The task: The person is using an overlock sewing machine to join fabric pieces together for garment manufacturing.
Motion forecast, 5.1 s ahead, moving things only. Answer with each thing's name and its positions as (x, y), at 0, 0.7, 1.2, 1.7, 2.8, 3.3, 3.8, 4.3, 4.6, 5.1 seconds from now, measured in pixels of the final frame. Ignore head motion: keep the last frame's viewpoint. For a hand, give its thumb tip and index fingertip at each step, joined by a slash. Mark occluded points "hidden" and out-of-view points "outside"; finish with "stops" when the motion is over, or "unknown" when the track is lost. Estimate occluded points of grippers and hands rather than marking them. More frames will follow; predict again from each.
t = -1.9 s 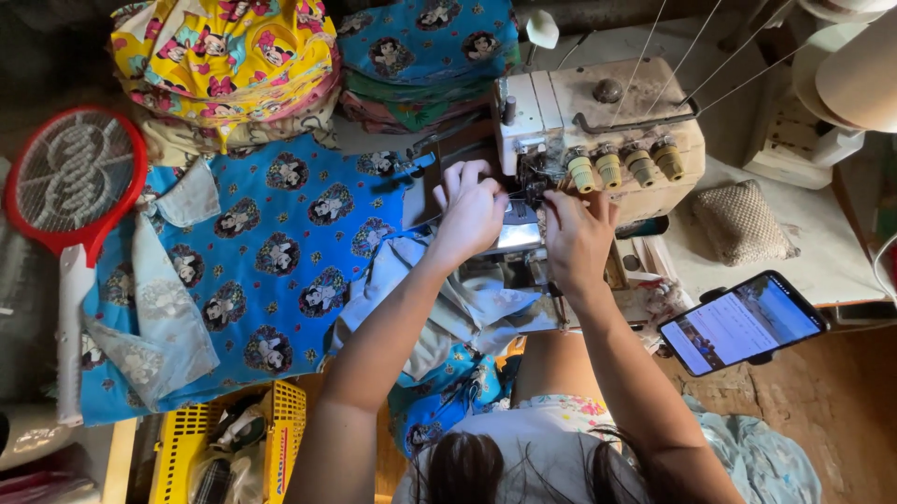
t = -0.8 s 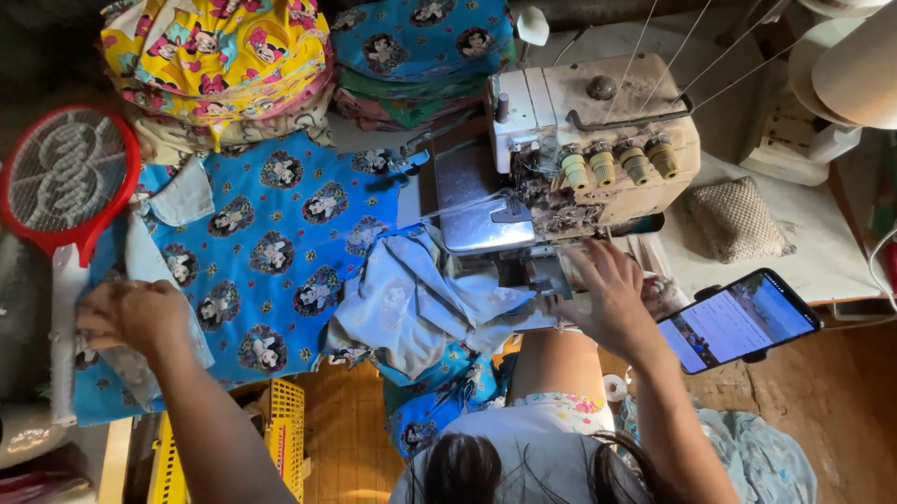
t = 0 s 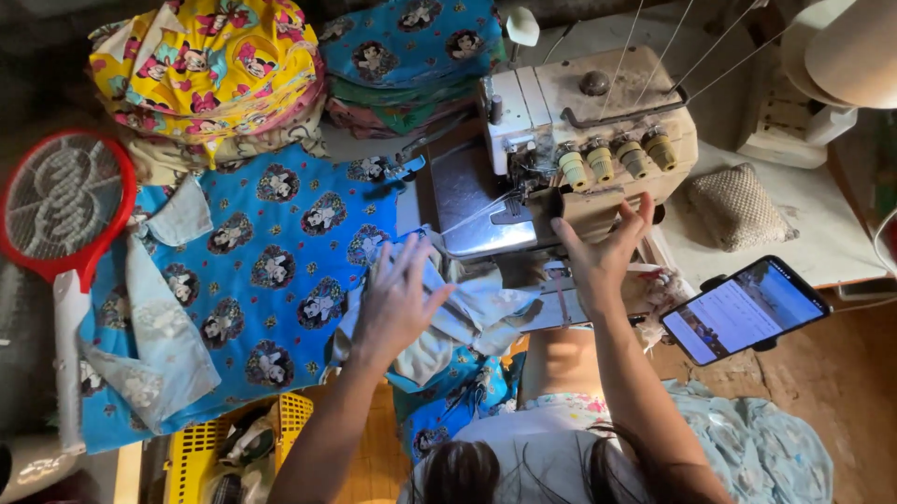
inside-out blue printed shirt: (446, 315) (446, 315) (446, 315) (446, 315) (446, 315) (446, 315) (446, 315) (406, 310) (426, 296) (414, 328)
beige sewing machine front cover: (603, 213) (621, 214) (621, 214) (602, 212) stops
metal presser foot arm: (405, 169) (491, 199) (508, 206) (515, 205) stops
left hand: (453, 286)/(433, 247) (482, 189)/(479, 195) (499, 213)/(486, 191) (470, 202)/(440, 172) (476, 198)/(440, 173) (469, 201)/(438, 214) (529, 356)/(529, 337) (500, 289)/(504, 281) (403, 257)/(394, 246) (402, 320)/(381, 312)
right hand: (553, 225)/(616, 208) (506, 144)/(506, 121) (460, 88)/(503, 75) (557, 216)/(650, 185) (559, 211)/(630, 184) (559, 218)/(630, 187) (655, 223)/(639, 247) (518, 332)/(516, 319) (434, 339)/(450, 321) (496, 344)/(492, 342)

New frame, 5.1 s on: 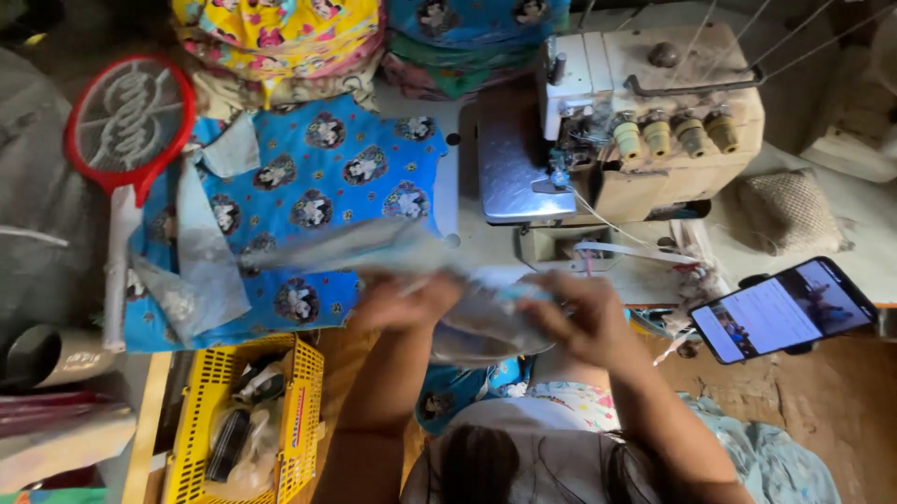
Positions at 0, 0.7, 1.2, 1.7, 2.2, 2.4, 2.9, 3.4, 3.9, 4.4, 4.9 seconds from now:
inside-out blue printed shirt: (442, 280) (525, 294) (526, 292) (523, 297) (517, 268) (513, 251) (477, 253) (482, 232) (471, 227) (459, 210) (450, 220)
left hand: (436, 259)/(417, 249) (593, 250)/(570, 184) (611, 258)/(572, 190) (581, 216)/(565, 171) (534, 157)/(520, 127) (499, 157)/(466, 140) (429, 204)/(417, 207) (451, 205)/(433, 188) (469, 287)/(459, 276) (536, 230)/(535, 191) (533, 169)/(493, 133)
right hand: (526, 294)/(521, 293) (587, 308)/(591, 317) (586, 312)/(582, 322) (585, 306)/(580, 317) (582, 246)/(574, 257) (588, 239)/(583, 247) (551, 278)/(551, 283) (545, 291)/(549, 293) (551, 317)/(559, 322) (546, 292)/(550, 304) (563, 201)/(566, 230)

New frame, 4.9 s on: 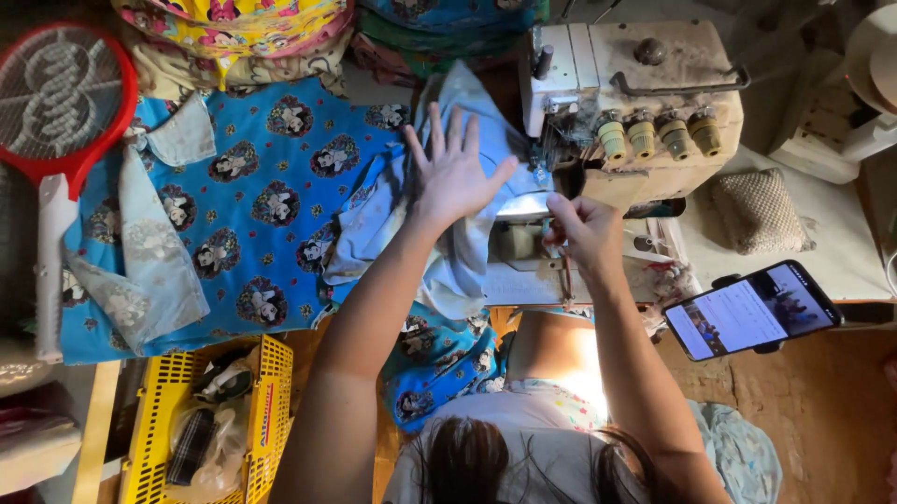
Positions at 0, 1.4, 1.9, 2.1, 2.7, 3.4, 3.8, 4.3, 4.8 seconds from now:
inside-out blue printed shirt: (428, 210) (374, 130) (422, 322) (420, 262) (361, 256) (436, 268) (478, 263) (498, 261) (512, 239)
left hand: (518, 160)/(475, 120) outside (286, 242)/(301, 230) (319, 161)/(327, 155) (324, 125)/(326, 125) (451, 170)/(452, 95) (494, 157)/(472, 78) (565, 219)/(553, 187) (527, 178)/(525, 136)

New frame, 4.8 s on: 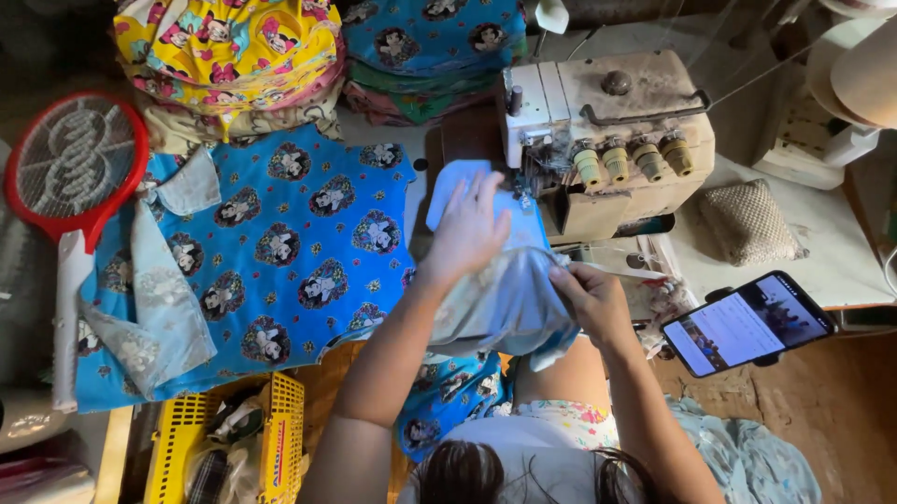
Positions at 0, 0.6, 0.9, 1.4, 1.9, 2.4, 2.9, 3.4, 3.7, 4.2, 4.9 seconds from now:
inside-out blue printed shirt: (498, 273) (479, 266) (461, 261) (452, 257) (416, 222) (408, 224) (398, 223) (404, 222) (409, 221) (388, 227) (479, 361)
white label ribbon: (624, 272) (624, 272) (624, 272) (624, 272) (624, 272) (576, 259) (518, 232) (552, 218) (609, 279) stops
left hand: (507, 214)/(501, 176) (456, 298)/(443, 265) (448, 293)/(412, 227) (411, 270)/(392, 234) (506, 243)/(509, 204) (513, 241)/(506, 246) (506, 250)/(502, 249) (526, 276)/(513, 267) (507, 238)/(500, 201) (467, 187)/(438, 163) (442, 332)/(447, 333)
right hand: (554, 272)/(554, 286) (559, 319)/(552, 324) (526, 280)/(528, 283) (521, 356)/(525, 365) (507, 296)/(517, 299) (594, 259)/(593, 247) (555, 227)/(549, 212) (563, 214)/(577, 206) (519, 270)/(531, 279) (523, 229)/(521, 267) outside

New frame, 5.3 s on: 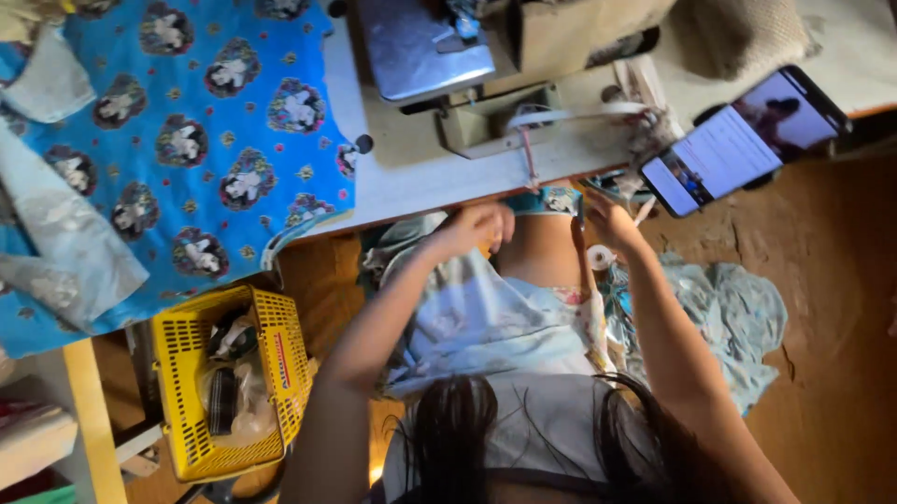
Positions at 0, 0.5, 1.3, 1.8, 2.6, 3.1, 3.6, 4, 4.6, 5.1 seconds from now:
blue printed neckband strip: (544, 200) (567, 222) (553, 221) (547, 231) (499, 150) (445, 59) (456, 46) (458, 47) (454, 53) (451, 57)
smartphone in holder: (743, 141) (743, 141) (743, 141) (743, 141) (743, 141) (743, 141) (745, 149) (740, 152) (771, 129) (776, 125)
left hand: (500, 222)/(501, 227) (480, 203)/(480, 203) (455, 215)/(441, 219) (524, 239)/(521, 231) (483, 129)/(489, 137) (440, 36)/(396, 10) (447, 24)/(408, 6) (448, 24)/(408, 6) (443, 26)/(405, 10) (444, 40)/(391, 7)
right hand: (587, 216)/(583, 200) (637, 235)/(644, 237) (680, 241)/(677, 245) (573, 247)/(579, 243) (517, 159)/(535, 108) (587, 130)/(627, 94) (671, 204)/(811, 169) (678, 204)/(795, 172) (705, 186)/(791, 156) (560, 121)/(535, 86)

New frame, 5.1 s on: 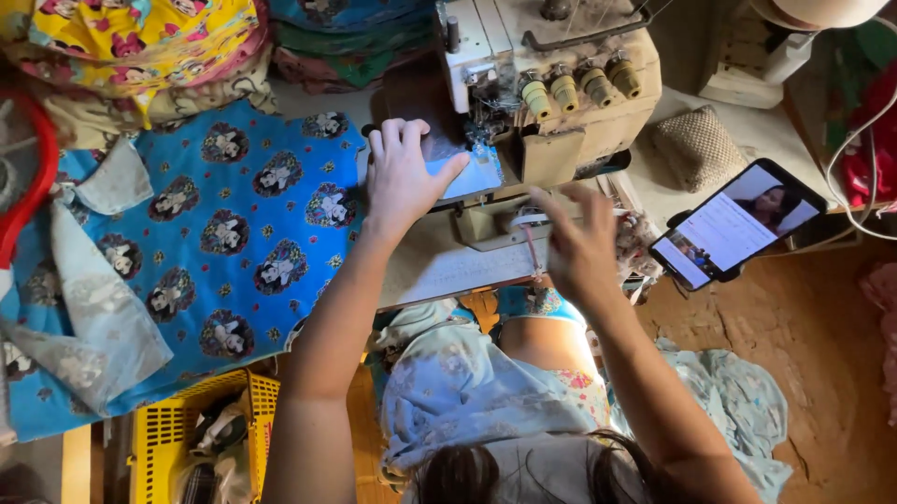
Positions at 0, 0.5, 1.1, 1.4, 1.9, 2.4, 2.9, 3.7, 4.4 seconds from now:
inside-out blue printed shirt: (469, 385) (469, 385) (469, 385) (436, 395) (421, 419) (400, 391) (443, 365) (386, 302) (453, 221)
blue printed neckband strip: (469, 171) (417, 167) (564, 239) (449, 332) (372, 413) hidden hidden hidden hidden
left hand: (465, 159)/(424, 136) (411, 128)/(375, 122) (347, 362)/(351, 359) (366, 400)/(369, 401) (362, 399)/(364, 396) (268, 430)/(288, 429) (390, 366)/(395, 356) (222, 189)/(223, 176) (445, 144)/(447, 132)
right hand: (557, 220)/(538, 195) (514, 219)/(492, 172) (572, 192)/(567, 200) (453, 307)/(435, 303) (374, 416)/(359, 402) (432, 337)/(451, 342) (472, 360)/(449, 350) (510, 347)/(517, 334) (539, 244)/(537, 214)

